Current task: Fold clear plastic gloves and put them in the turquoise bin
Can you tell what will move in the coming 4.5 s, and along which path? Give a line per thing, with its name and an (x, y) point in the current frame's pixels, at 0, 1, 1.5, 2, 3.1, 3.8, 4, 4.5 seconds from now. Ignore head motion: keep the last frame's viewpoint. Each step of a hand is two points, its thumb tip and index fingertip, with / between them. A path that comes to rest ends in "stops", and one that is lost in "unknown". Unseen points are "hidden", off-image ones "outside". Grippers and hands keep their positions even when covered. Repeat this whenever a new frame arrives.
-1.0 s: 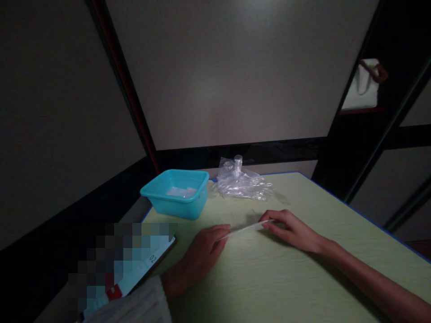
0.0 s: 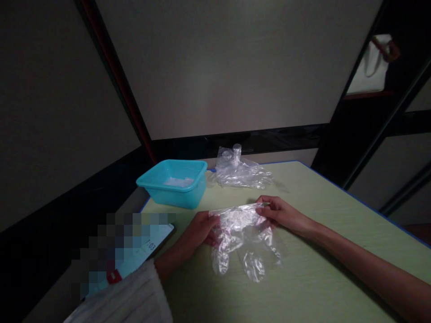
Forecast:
left hand: (222, 217)/(218, 223) (214, 223)/(223, 218) (216, 221)/(221, 220) (209, 219)/(219, 213) (210, 220)/(218, 209) (223, 252)/(240, 252) (227, 256)/(242, 256) (235, 268)/(252, 266)
right hand: (253, 211)/(258, 214) (258, 205)/(250, 206) (256, 204)/(248, 201) (259, 230)/(247, 233) (260, 205)/(251, 204) stops

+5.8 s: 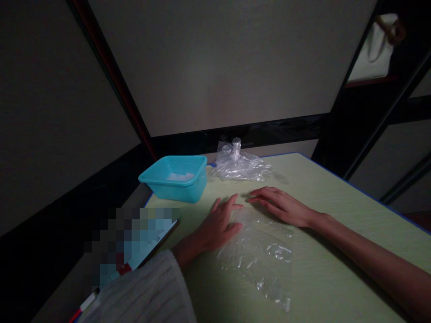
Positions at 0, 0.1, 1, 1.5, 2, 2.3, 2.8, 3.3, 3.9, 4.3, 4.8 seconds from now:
clear plastic glove: (259, 250) (257, 250) (259, 251) (259, 249) (261, 252) (255, 254) (250, 253) (258, 250) (249, 242) (241, 233) (247, 233)
left hand: (239, 226)/(241, 198) (233, 222)/(236, 197) (239, 237)/(246, 208) (235, 244)/(238, 210) (239, 255)/(241, 209) (240, 265)/(242, 216) (239, 279)/(241, 215) (238, 241)/(235, 196) (229, 223)/(230, 195) (220, 214)/(223, 192) (221, 218)/(223, 198)
right hand: (258, 202)/(248, 202) (260, 201)/(249, 199) (262, 201)/(252, 200) (262, 201)/(252, 198) (261, 207)/(249, 205) (252, 253)/(237, 202) (267, 297)/(235, 219) (268, 205)/(258, 195) (270, 203)/(259, 200) (277, 212)/(259, 215) (279, 208)/(259, 209)

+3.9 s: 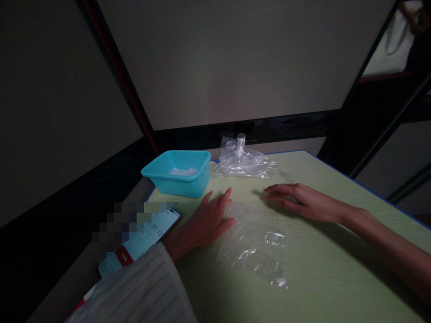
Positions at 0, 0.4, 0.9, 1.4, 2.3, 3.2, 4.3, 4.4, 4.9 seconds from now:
clear plastic glove: (253, 239) (244, 230) (250, 230) (255, 231) stops
left hand: (232, 220)/(234, 191) (223, 210)/(226, 188) (224, 215)/(226, 194) (226, 217)/(226, 193) (239, 232)/(240, 205) (249, 262)/(242, 210) unknown
right hand: (275, 201)/(263, 197) (282, 210)/(263, 212) (284, 206)/(263, 206) (278, 204)/(255, 197) (257, 236)/(241, 201) (283, 260)/(251, 203) (276, 248)/(254, 195) (279, 248)/(256, 195) (265, 203)/(258, 195)

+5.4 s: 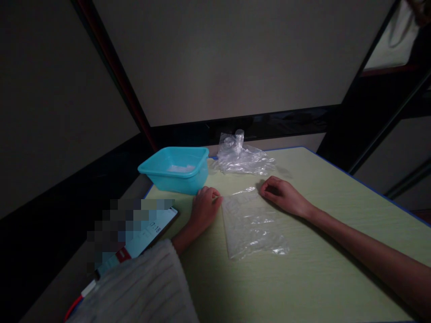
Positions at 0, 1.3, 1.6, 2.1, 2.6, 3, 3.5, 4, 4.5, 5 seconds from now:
clear plastic glove: (251, 225) (253, 226) (253, 228) (252, 226) (251, 225) (251, 225) (248, 222) (248, 218) (245, 216) (244, 214)
left hand: (217, 199)/(219, 199) (223, 197)/(219, 187) (224, 198)/(219, 185) (219, 200)/(219, 188) (235, 262)/(239, 251) (237, 277)/(239, 251) (236, 279)/(236, 251) (235, 251)/(230, 256) (237, 239)/(234, 248) (232, 235)/(232, 241)
right hand: (262, 192)/(262, 195) (259, 192)/(260, 193) (254, 200)/(246, 197) (256, 202)/(252, 203) (283, 254)/(286, 261) (278, 245)/(272, 253) (292, 242)/(283, 248) (293, 238)/(284, 243) (265, 249)/(267, 249) (263, 229)/(265, 235)

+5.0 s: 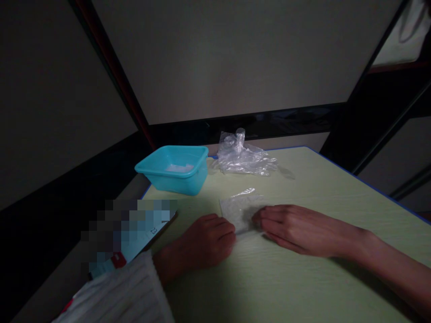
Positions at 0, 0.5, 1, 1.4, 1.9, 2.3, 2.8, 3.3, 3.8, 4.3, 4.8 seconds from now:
clear plastic glove: (243, 216) (247, 220) (248, 231) (249, 229) (248, 227) (248, 227) (248, 228) (244, 228) stops
left hand: (231, 238)/(230, 244) (230, 243)/(231, 249) (238, 236)/(229, 242) (238, 230)/(233, 235) (230, 226)/(228, 227) (224, 223)/(216, 219) (223, 233)/(213, 221) (220, 227)/(212, 213) (216, 230)/(218, 227) (213, 228)/(218, 224) (212, 228)/(218, 225)
right hand: (263, 233)/(265, 238) (268, 234)/(272, 240) (263, 224)/(270, 230) (259, 217)/(266, 216) (260, 216)/(262, 206) (258, 214)/(260, 202) (259, 216)/(254, 197) (247, 257)/(238, 242) (246, 291)/(227, 246) (248, 297)/(227, 251) (247, 296)/(221, 246)

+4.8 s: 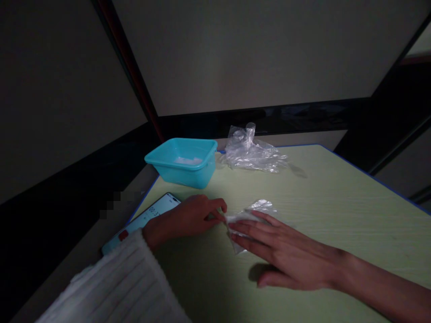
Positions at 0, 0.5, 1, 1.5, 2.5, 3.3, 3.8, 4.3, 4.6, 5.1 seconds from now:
clear plastic glove: (253, 224) (255, 224) (257, 224) (257, 224) (259, 223) (260, 224) (262, 222) (258, 227) (260, 227) (260, 224)
left hand: (219, 221)/(226, 218) (223, 220)/(226, 219) (224, 217)/(230, 212) (223, 218)/(228, 215) (254, 264)/(269, 236) (256, 270)/(273, 242) (256, 272)/(274, 242) (258, 279)/(269, 237) stops

